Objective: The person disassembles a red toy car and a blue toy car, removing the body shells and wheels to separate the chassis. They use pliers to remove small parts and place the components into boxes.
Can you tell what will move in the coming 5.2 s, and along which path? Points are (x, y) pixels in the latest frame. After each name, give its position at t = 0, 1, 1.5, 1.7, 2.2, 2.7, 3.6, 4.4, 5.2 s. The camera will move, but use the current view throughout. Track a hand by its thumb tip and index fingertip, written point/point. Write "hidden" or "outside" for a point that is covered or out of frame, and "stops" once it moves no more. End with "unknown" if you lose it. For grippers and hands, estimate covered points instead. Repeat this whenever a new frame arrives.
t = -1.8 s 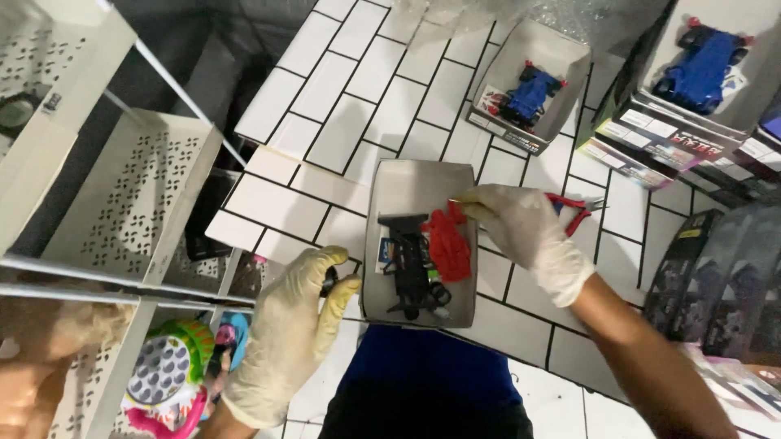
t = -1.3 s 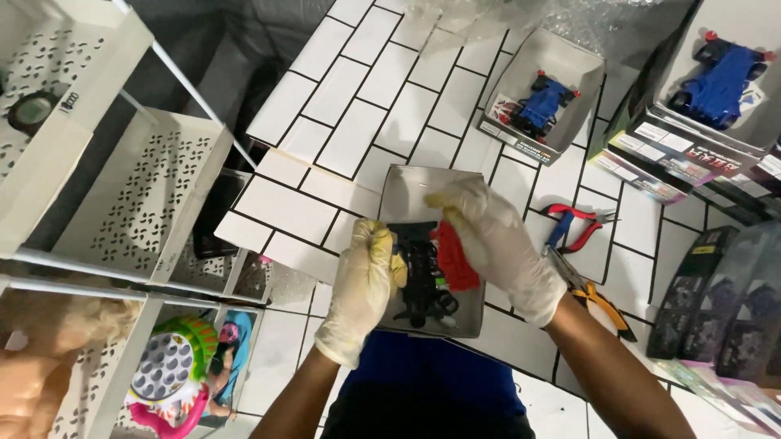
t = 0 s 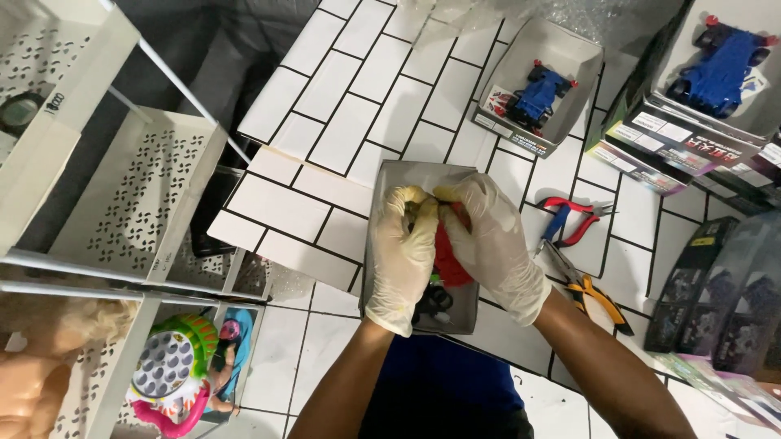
black toy car chassis: (427, 299) (427, 299) (427, 299) (427, 299) (427, 299) (427, 299) (427, 299) (415, 259) (438, 235)
small black toy wheel: (411, 211) (412, 196) (395, 192) stops
small black toy wheel: hidden hidden (416, 219) (436, 200) (435, 202) (437, 200) (428, 199) hidden hidden
left hand: (435, 198)/(434, 201) (429, 190)/(422, 183) (448, 207)/(442, 197) (432, 201)/(420, 194) (430, 206)/(422, 198) (435, 201)/(426, 198) (408, 216)/(402, 208) (411, 237)/(394, 205) (414, 229)/(400, 209)
right hand: (442, 205)/(444, 197) (459, 196)/(448, 178) (444, 220)/(425, 148) (427, 222)/(424, 182) (424, 206)/(431, 191) (439, 201)/(438, 193) (458, 189)/(443, 186) (423, 221)/(423, 206) (423, 222)/(426, 182)

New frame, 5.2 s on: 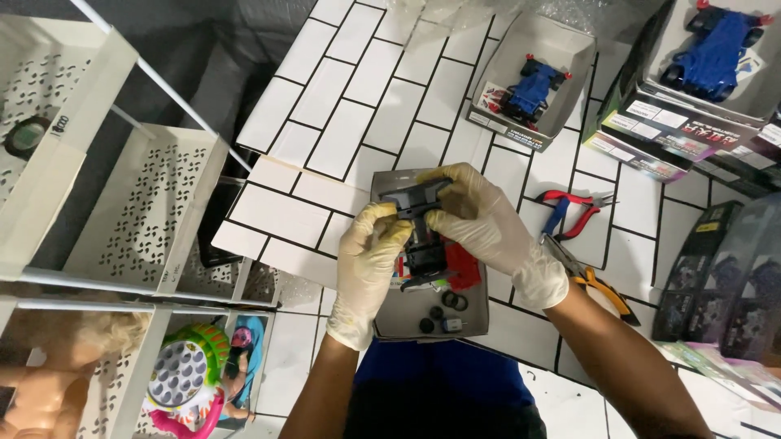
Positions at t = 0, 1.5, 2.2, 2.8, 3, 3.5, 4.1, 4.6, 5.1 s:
black toy car chassis: (419, 234) (418, 249) (386, 250) (395, 250) (390, 247) (386, 244) (410, 254) stops
red car body shell: (460, 261) (460, 261) (460, 261) (460, 261) (460, 261) (455, 251) (451, 242) (449, 249) (453, 251)
left hand: (411, 229)/(397, 210) (424, 232)/(412, 211) (384, 223)/(381, 206) (393, 226)/(385, 211) (379, 227)/(371, 212) (372, 227)/(361, 212) (399, 253)/(392, 244) (388, 268)/(372, 237) (384, 276)/(373, 259)
right hand: (418, 222)/(419, 182) (419, 231)/(413, 217) (421, 216)/(420, 207) (422, 213)/(428, 211) (429, 209)/(427, 195) (441, 233)/(442, 226) (445, 244)/(453, 233) (440, 232)/(439, 216) (476, 207)/(481, 174)

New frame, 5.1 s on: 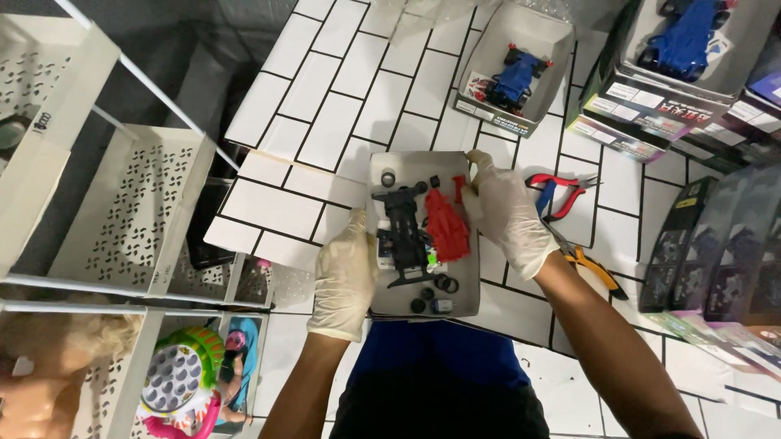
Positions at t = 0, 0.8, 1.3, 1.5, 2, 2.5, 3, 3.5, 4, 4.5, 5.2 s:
grey cardboard box tray for red car: (423, 237) (424, 240) (426, 236) (429, 231) (398, 217) (361, 261) (400, 276) (412, 279) (417, 289) hidden hidden
printed race car box lid: hidden hidden hidden hidden (458, 257) (471, 118) (408, 193) (401, 184) (405, 201) (410, 226) (399, 227)
left hand: (380, 265)/(368, 249) (380, 232)/(376, 217) (396, 234)/(373, 214) (385, 227)/(371, 205) (348, 217)/(351, 202) (288, 253)/(306, 247) (318, 229)/(338, 218) (362, 246)/(340, 214) (376, 263)/(338, 211) (383, 329)/(371, 256) (391, 322)/(362, 273)
right hand: (466, 193)/(471, 161) (435, 169)/(432, 157) (432, 155)/(431, 151) (433, 148)/(430, 137) (467, 156)/(462, 147) (547, 52)/(552, 45) (427, 273)/(420, 239) (458, 266)/(446, 205) (471, 261)/(455, 229) (457, 310)/(459, 252) (463, 302)/(485, 237)

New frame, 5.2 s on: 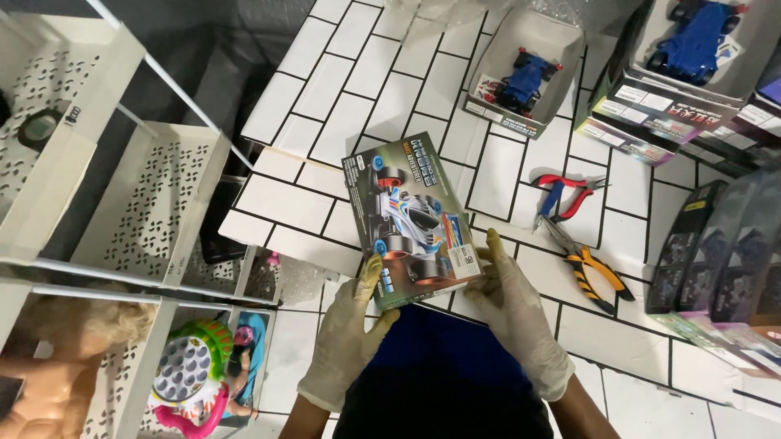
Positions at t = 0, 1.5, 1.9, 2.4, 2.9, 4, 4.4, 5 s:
printed race car box lid: (409, 219) (410, 215) (407, 213) (397, 206) (400, 195) (389, 182) (391, 185) (417, 187)
left hand: (398, 313)/(372, 263) (405, 302)/(410, 268) (405, 297)/(406, 261) (448, 290)/(452, 245) (447, 246)/(461, 227) (430, 251)/(444, 223) (445, 279)/(450, 231) (363, 264)/(365, 231)
right hand: (470, 295)/(493, 231) (477, 276)/(474, 249) (465, 284)/(468, 244) (451, 282)/(464, 231) (454, 264)/(467, 235) (432, 245)/(440, 247) (456, 241)/(452, 217) (481, 258)/(476, 225)

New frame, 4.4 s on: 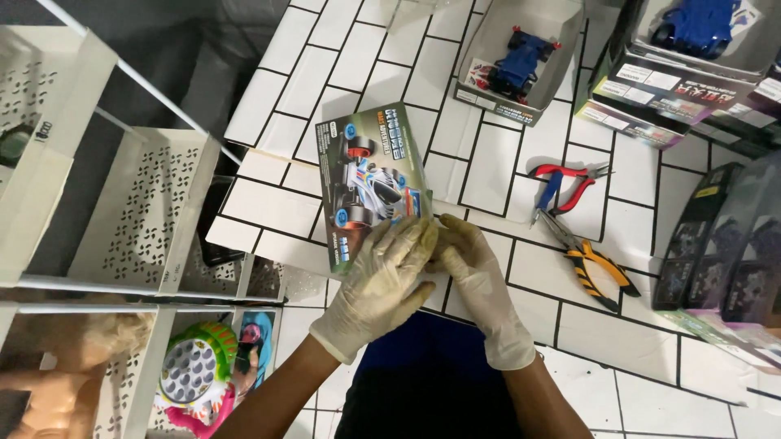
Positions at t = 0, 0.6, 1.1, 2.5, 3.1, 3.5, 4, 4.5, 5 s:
printed race car box lid: (375, 189) (400, 191) (479, 210) outside stops
grey cardboard box tray for blue car: (517, 56) (517, 56) (517, 56) (517, 56) (487, 113) (453, 187) (453, 191) (459, 201) (459, 201)
blue toy car: (519, 65) (519, 65) (519, 65) (519, 65) (519, 65) (519, 65) (458, 209) (452, 226) (451, 214)
small red roller: hidden hidden hidden (638, 28) (638, 28) (638, 28) (583, 80) (533, 128) (487, 171)
small red roller: hidden hidden hidden (599, 10) (599, 10) (599, 10) (444, 158) (448, 169) (429, 160)
left hand: (435, 285)/(437, 236) (345, 276)/(349, 239) (427, 287)/(399, 224) (641, 171)/(632, 128) (469, 189)/(449, 196) (464, 239)/(435, 188) (474, 245)/(433, 170) (460, 197)/(434, 157) (433, 187)/(405, 153)
right hand: (442, 247)/(442, 219) (468, 266)/(465, 229) (544, 273)/(553, 232) outside (604, 323)/(592, 293) (537, 250)/(532, 217) (485, 195)/(491, 176) (476, 202)/(481, 175) (436, 197)/(442, 148)

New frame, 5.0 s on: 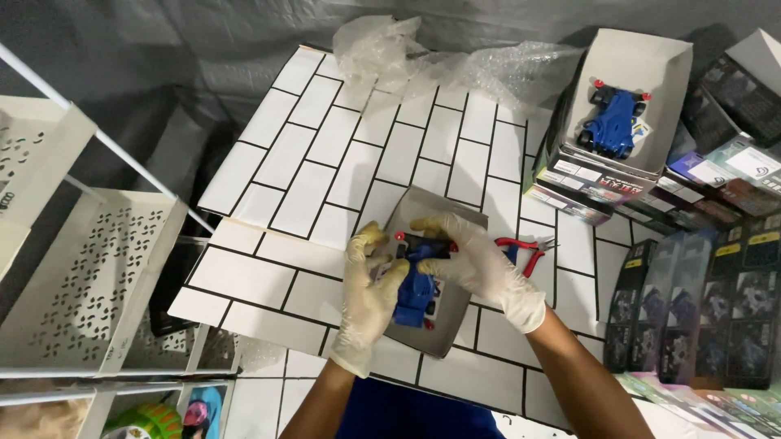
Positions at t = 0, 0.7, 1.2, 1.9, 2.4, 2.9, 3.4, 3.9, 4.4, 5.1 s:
blue toy car: (417, 278) (396, 276) (398, 288) (409, 280) (410, 283) (400, 287) (396, 288) (366, 260) (357, 242) (340, 246)
small red roller: (453, 246) (423, 224) hidden hidden hidden (439, 269) stops
small red roller: (400, 235) (377, 229) (383, 234) (413, 236) hidden hidden hidden hidden hidden (420, 251)
small red roller: hidden hidden hidden hidden hidden hidden hidden (427, 273) (422, 233) (402, 234)
left hand: (405, 260)/(378, 228) (410, 273)/(394, 245) (417, 276)/(402, 251) (427, 277)/(411, 244) (432, 280)/(417, 249) (423, 278)/(406, 238) (415, 277)/(398, 245) (366, 233)/(347, 220) (356, 235)/(317, 224) (335, 240)/(293, 233)
right hand: (408, 268)/(412, 223) (425, 223)/(425, 223) (426, 236)/(430, 226) (415, 241)/(422, 226) (418, 240)/(419, 227) (422, 238)/(421, 229) (430, 245)/(428, 225) (426, 250)/(428, 239) (408, 260)/(418, 256) (448, 259)/(446, 248)

